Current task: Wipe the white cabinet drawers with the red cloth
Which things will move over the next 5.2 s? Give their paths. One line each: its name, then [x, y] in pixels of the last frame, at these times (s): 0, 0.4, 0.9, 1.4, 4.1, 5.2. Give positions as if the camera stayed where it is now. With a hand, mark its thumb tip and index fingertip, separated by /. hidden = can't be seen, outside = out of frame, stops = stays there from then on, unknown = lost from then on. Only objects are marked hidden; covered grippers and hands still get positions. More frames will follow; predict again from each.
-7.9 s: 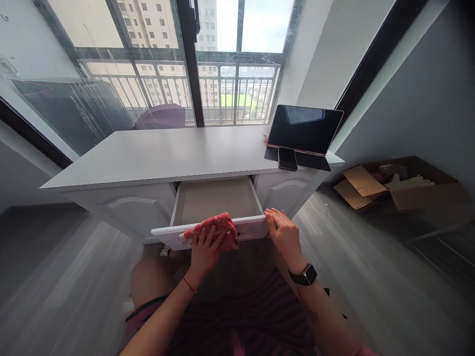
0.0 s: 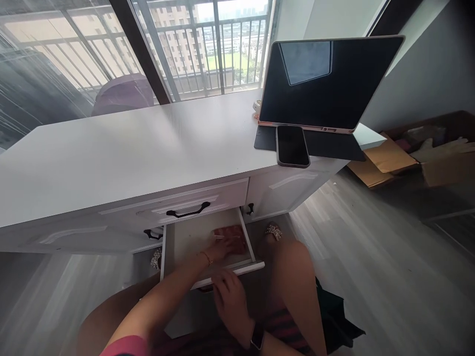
red cloth: [231, 239] [229, 221] [221, 220] [213, 218] [193, 262] [129, 301]
white drawer with black handle: [206, 255] [208, 252] [209, 252] [208, 253] [205, 257] [201, 246]
left hand: [235, 255]/[238, 251] [224, 235]/[235, 227] unknown
right hand: [218, 288]/[209, 281] [217, 287]/[210, 279] [217, 286]/[210, 278] [217, 285]/[211, 280] [216, 284]/[212, 279] [218, 248]/[224, 243]

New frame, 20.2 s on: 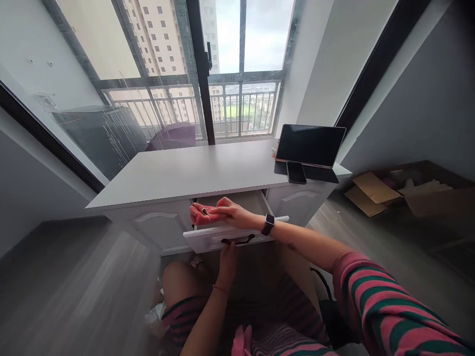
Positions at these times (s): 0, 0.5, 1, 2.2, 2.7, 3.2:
red cloth: [206, 214] [211, 227] [252, 222] hidden [196, 248] [234, 227]
left hand: [234, 240]/[234, 243] [235, 221]/[236, 215] [234, 233]/[235, 233] [235, 238]/[235, 238] [214, 271]/[210, 271] [237, 235]/[234, 225]
right hand: [217, 218]/[207, 215] [216, 236]/[206, 231] [255, 231]/[245, 227] unknown

